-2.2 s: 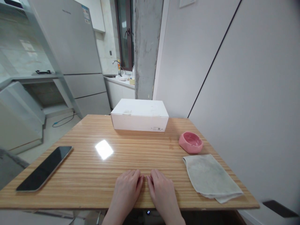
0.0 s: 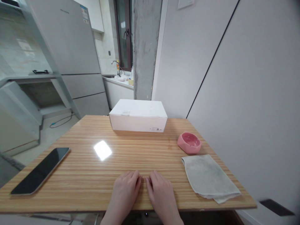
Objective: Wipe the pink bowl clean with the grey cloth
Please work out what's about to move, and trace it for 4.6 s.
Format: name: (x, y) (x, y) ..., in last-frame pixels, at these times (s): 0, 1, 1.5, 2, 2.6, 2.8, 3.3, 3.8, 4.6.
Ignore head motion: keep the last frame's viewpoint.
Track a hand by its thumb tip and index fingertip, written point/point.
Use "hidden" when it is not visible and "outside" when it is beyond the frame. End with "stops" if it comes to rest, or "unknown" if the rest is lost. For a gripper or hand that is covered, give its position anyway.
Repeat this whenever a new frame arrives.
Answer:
pink faceted bowl: (189, 142) (189, 139) (116, 134) (112, 133) (108, 136) stops
grey folded cloth: (209, 177) (209, 177) (209, 177) (203, 176) (194, 193) (177, 194) (93, 178) (83, 181) (83, 181)
left hand: (138, 177)/(138, 183) (198, 145)/(183, 129) (124, 134)/(111, 126) (121, 133)/(107, 124) (184, 194)/(180, 159) (158, 179)/(158, 172) (87, 159)/(86, 157) (121, 162)/(121, 164) (136, 171)/(135, 177)
right hand: (149, 178)/(148, 185) (153, 185)/(148, 185) (149, 179)/(148, 186) (207, 158)/(206, 157) (200, 173)/(202, 170) (183, 174)/(190, 170) (169, 173)/(168, 167) (165, 168)/(166, 174) (157, 172)/(158, 180)

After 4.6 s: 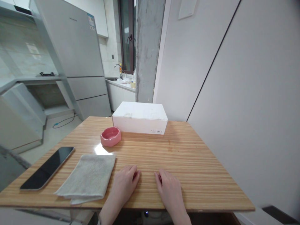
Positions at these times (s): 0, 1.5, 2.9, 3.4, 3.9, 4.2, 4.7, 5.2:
pink faceted bowl: (111, 137) (111, 137) (113, 134) (127, 137) (142, 140) (142, 140) (142, 140) (142, 144)
grey folded cloth: (90, 178) (90, 178) (90, 178) (90, 178) (90, 178) (88, 176) (151, 175) (157, 172)
left hand: (137, 171)/(136, 177) (137, 171)/(135, 178) (120, 133)/(108, 129) unknown
right hand: (157, 173)/(158, 181) (157, 173)/(158, 182) (157, 173)/(158, 181) (157, 173)/(158, 181) (158, 174)/(159, 183) (158, 171)/(159, 181) (170, 165)/(155, 168) (169, 161)/(163, 160)

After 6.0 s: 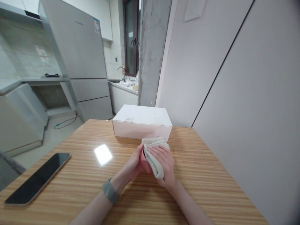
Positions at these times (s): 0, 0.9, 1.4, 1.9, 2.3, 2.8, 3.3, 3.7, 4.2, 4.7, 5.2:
pink faceted bowl: (145, 161) (136, 166) (150, 151) (145, 162) (143, 157) (143, 159) (140, 159) (145, 163) (145, 164) (153, 151) (144, 158)
grey folded cloth: (154, 156) (148, 165) (160, 152) (155, 161) (155, 159) (154, 161) (154, 161) (158, 160) (158, 159) (167, 154) (156, 161)
right hand: (153, 169)/(148, 151) (143, 182)/(137, 163) (154, 161)/(148, 150) (150, 175)/(143, 163) (149, 170)/(143, 158) (146, 172)/(142, 162) (144, 172)/(140, 160) (150, 167)/(145, 163) (150, 163)/(147, 166) (160, 157)/(154, 156) (148, 170)/(143, 161)

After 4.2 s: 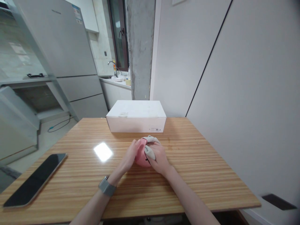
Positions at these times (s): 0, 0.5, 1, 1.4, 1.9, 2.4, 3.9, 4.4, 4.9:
pink faceted bowl: (142, 154) (148, 142) (140, 149) (148, 144) (139, 154) (144, 145) (147, 150) (148, 143) (148, 147)
grey folded cloth: (150, 147) (159, 141) (149, 148) (159, 142) (149, 153) (156, 144) (159, 140) (161, 139) (161, 141)
right hand: (146, 153)/(143, 156) (155, 147)/(149, 146) (144, 159)/(138, 151) (153, 151)/(148, 148) (146, 164)/(140, 155) (149, 158)/(145, 153) (158, 135)/(151, 133) (161, 135)/(156, 132) (162, 137)/(156, 134)

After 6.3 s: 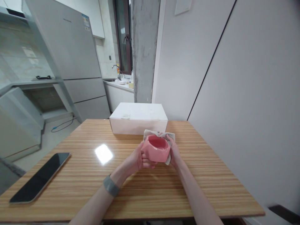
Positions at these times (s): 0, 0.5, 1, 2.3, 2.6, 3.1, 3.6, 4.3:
pink faceted bowl: (157, 148) (153, 149) (154, 148) (149, 145) (152, 147) (150, 148) (141, 141) (164, 144)
grey folded cloth: (166, 139) (164, 139) (165, 139) (160, 140) (164, 139) (161, 147) (156, 162) (198, 177)
left hand: (144, 142)/(154, 152) (143, 144)/(149, 148) (145, 143)/(153, 151) (142, 141)/(149, 142) (147, 144)/(148, 138) (154, 165)/(144, 134) (146, 145)/(135, 132) (169, 149)/(159, 136)
right hand: (166, 134)/(161, 135) (164, 137)/(158, 136) (166, 135)/(159, 136) (161, 142)/(158, 137) (165, 144)/(162, 139) (163, 139)/(152, 138) (166, 149)/(154, 153) (207, 167)/(205, 159)

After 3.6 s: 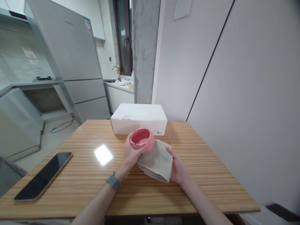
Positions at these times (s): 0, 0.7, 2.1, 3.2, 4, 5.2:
pink faceted bowl: (142, 140) (163, 143) (191, 143) stops
grey folded cloth: (157, 161) (196, 176) (200, 172) (207, 173) stops
left hand: (146, 144)/(136, 132) (168, 148)/(159, 135) (189, 147)/(181, 138) (143, 177)/(142, 184) stops
right hand: (165, 148)/(155, 153) (205, 166)/(203, 157) (207, 160)/(201, 156) (154, 179)/(154, 186) stops

